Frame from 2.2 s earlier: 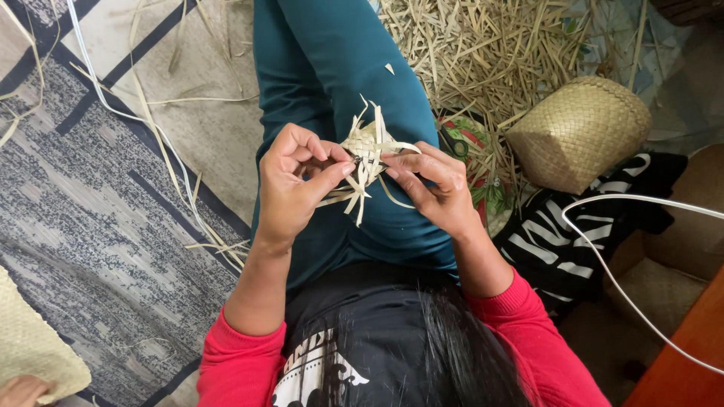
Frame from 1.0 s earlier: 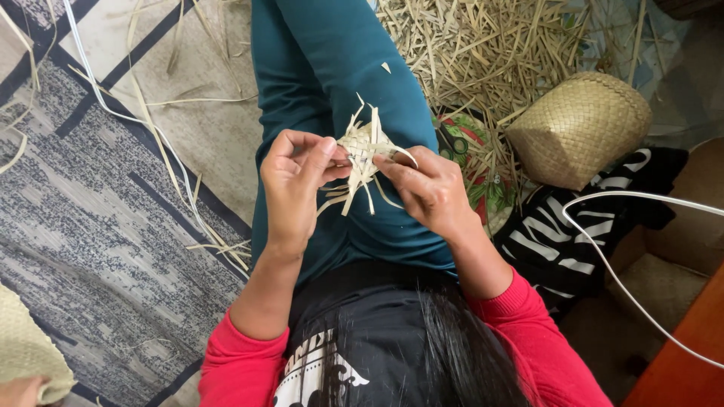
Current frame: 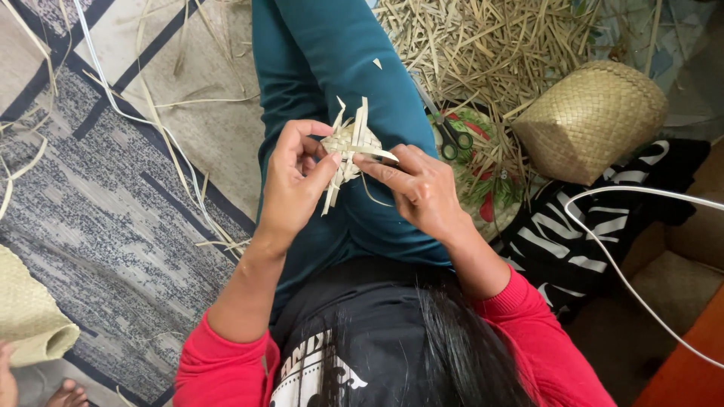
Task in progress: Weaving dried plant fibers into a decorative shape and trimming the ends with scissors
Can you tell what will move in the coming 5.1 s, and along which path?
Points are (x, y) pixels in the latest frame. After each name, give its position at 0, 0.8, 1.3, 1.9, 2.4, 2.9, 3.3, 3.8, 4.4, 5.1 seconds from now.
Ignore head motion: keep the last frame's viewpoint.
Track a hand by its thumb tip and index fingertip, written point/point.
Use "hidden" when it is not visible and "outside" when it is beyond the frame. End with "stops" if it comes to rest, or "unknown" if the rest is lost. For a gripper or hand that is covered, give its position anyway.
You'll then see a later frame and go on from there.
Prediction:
small woven straw basket with loose ends: (351, 146) (353, 145) (353, 144) (360, 135) (372, 122) (389, 134) (389, 134) (394, 132) (403, 136) (390, 127)
thin metal tool with black handle: hidden hidden hidden hidden (451, 186) (435, 163) (430, 169) (445, 161) (468, 152) (424, 147)
left hand: (337, 156)/(329, 133) (339, 148)/(307, 107) (327, 139)/(305, 103) (346, 136)/(308, 96) (356, 135)/(328, 111) (378, 146)/(359, 123) (380, 149)/(362, 127) (390, 157)/(395, 141) (396, 160)/(393, 144) (369, 141)/(348, 113)
right hand: (384, 169)/(362, 168) (392, 173)/(357, 165) (403, 171)/(361, 163) (416, 168)/(374, 159) (416, 186)/(414, 172) (397, 170)/(417, 154) (393, 165)/(404, 154) (415, 157)/(415, 153) (427, 152)/(428, 133) (392, 158)/(382, 152)

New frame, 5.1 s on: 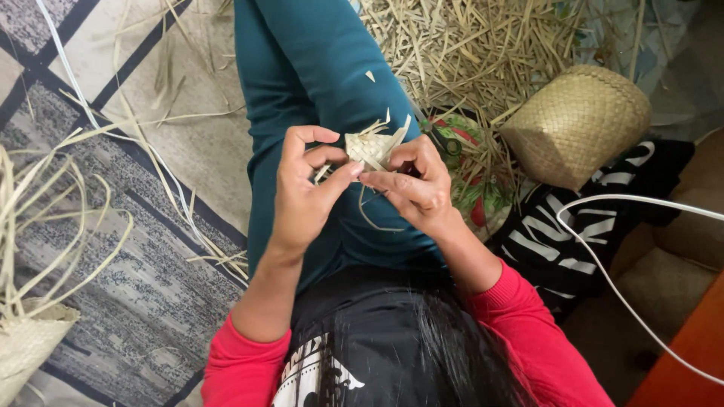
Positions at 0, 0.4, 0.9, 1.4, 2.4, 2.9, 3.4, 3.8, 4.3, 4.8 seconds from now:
thin metal tool with black handle: (405, 171) (396, 178) (390, 184) (391, 186) (395, 180) (392, 191) (387, 183) (386, 183) (387, 195) hidden
left hand: (351, 163)/(328, 135) (352, 153)/(325, 132) (345, 174)/(330, 158) (344, 214)/(359, 203) (349, 152)/(342, 166) (352, 157)/(342, 179) (356, 153)/(344, 182) (360, 160)/(348, 182) (357, 159)/(346, 169) (353, 156)/(345, 166)
right hand: (373, 182)/(363, 177) (370, 181)/(361, 176) (370, 180)/(360, 175) (369, 179)/(362, 174) (373, 176)/(371, 163) (376, 178)/(361, 175) (372, 176)/(366, 166) (373, 185)/(360, 179) (374, 191)/(362, 181) (376, 200)/(359, 194)

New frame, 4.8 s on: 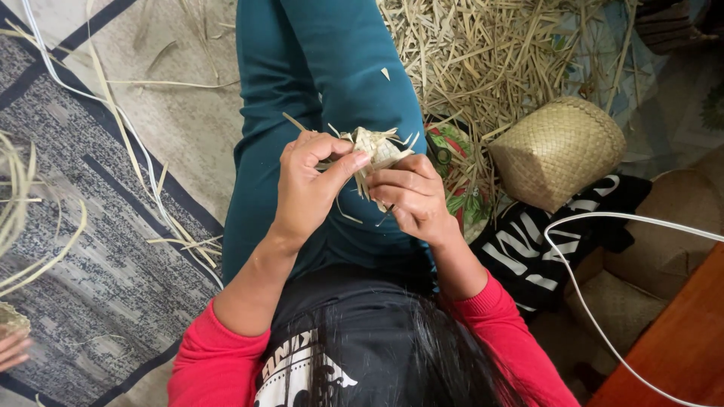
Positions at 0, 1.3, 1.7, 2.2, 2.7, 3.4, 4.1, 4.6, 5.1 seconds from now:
small woven straw basket with loose ends: (377, 153) (387, 144) (383, 141) (383, 147) (388, 142) (386, 148) (399, 140) (373, 145) (369, 154)
thin metal tool with black handle: hidden hidden (427, 186) hidden hidden hidden (432, 157) (407, 174) (386, 189)
left hand: (367, 154)/(355, 162) (366, 184)/(383, 186) (363, 173)/(376, 179) (363, 171)/(385, 189) (385, 175)/(393, 189) (390, 185)/(389, 195) (391, 161)/(395, 140) (364, 167)/(351, 181) (361, 180)/(346, 177)
right hand: (386, 202)/(367, 193) (425, 182)/(410, 166) (412, 174)/(424, 181) (409, 181)/(405, 176) (409, 181)/(404, 179) (413, 180)/(409, 179) (414, 158)/(412, 148) (394, 171)/(383, 170) (402, 177)/(378, 169)

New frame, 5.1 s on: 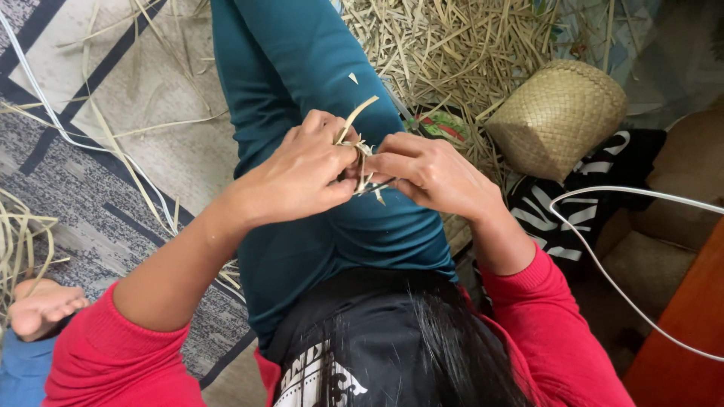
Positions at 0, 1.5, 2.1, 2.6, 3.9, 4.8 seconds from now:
small woven straw basket with loose ends: (355, 156) (372, 161) (370, 169) (374, 168) (360, 128) (339, 119)
thin metal tool with black handle: (377, 187) hidden hidden (402, 201) (413, 127) hidden
left hand: (352, 182)/(338, 181) (361, 173)/(355, 184) (363, 187)/(371, 181) (370, 188)/(370, 194) (347, 134)/(343, 141) (328, 129)/(331, 136)
right hand: (390, 172)/(365, 169) (382, 205)/(389, 198) (387, 195)/(389, 184) (387, 199)/(391, 192) (403, 136)/(406, 98) (384, 156)/(355, 133)

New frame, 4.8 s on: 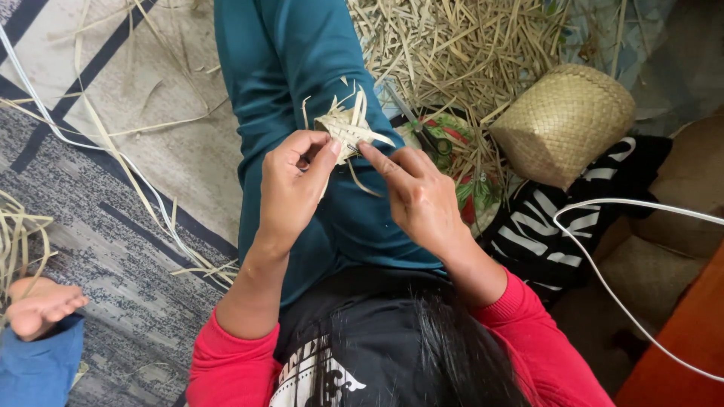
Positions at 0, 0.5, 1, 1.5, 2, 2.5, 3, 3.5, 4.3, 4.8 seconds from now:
small woven straw basket with loose ends: (346, 132) (345, 132) (347, 151) (344, 163) (352, 169) (353, 175) (338, 184) (339, 179) (343, 175) (350, 178)
thin metal tool with black handle: hidden hidden hidden hidden hidden (393, 201) (384, 201) (379, 206) (385, 199) hidden
left hand: (335, 143)/(337, 150) (335, 140)/(335, 158) (325, 160)/(332, 182) (328, 177)/(332, 187) (337, 186)/(336, 203) (332, 191)/(347, 189) (325, 201)/(324, 198) (329, 198)/(328, 193) (327, 186)/(325, 181) (341, 191)/(336, 191)
right hand: (391, 171)/(363, 147) (387, 165)/(356, 149) (387, 178)/(360, 169) (383, 184)/(351, 178) (373, 195)/(361, 186) (372, 195)/(370, 190) (361, 196)/(364, 196) (355, 198)/(357, 198) (361, 192)/(364, 189) (374, 205)/(359, 190)

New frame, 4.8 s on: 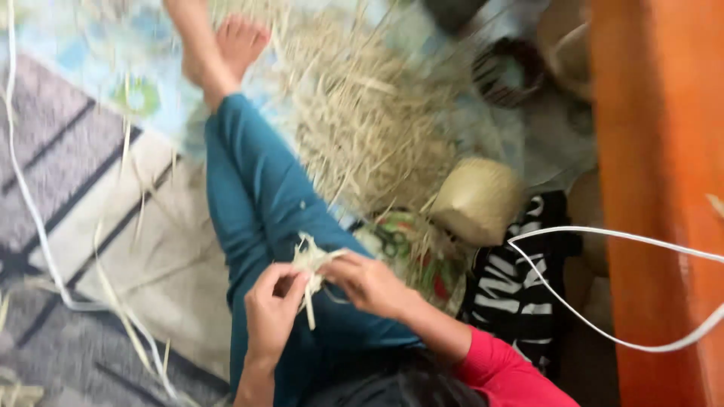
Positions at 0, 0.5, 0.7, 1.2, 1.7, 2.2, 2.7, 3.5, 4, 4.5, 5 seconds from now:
small woven straw basket with loose ends: (310, 263) (310, 263) (306, 265) (300, 268) (295, 271) (303, 272) (313, 281) (292, 273) (352, 260) (395, 224) (366, 211)
thin metal tool with black handle: hidden hidden hidden hidden (337, 285) hidden hidden hidden (392, 305) (393, 283) (392, 255)
left hand: (306, 275)/(302, 276) (294, 269)/(276, 261) (291, 272)/(280, 250) (286, 271)/(274, 257) (279, 270)/(274, 258) (289, 282)/(287, 267) (198, 282)/(171, 267) (285, 298)/(281, 293) (348, 288)/(346, 289) (387, 233)/(383, 243) (357, 234)/(349, 223)
right hand: (332, 279)/(318, 271) (347, 280)/(314, 269) (339, 284)/(307, 271) (335, 290)/(302, 283) (345, 289)/(311, 284) (359, 288)/(335, 278) (344, 292)/(334, 283) (346, 322)/(337, 306) (356, 298)/(362, 293) (393, 267)/(392, 271) (365, 258)/(370, 247)

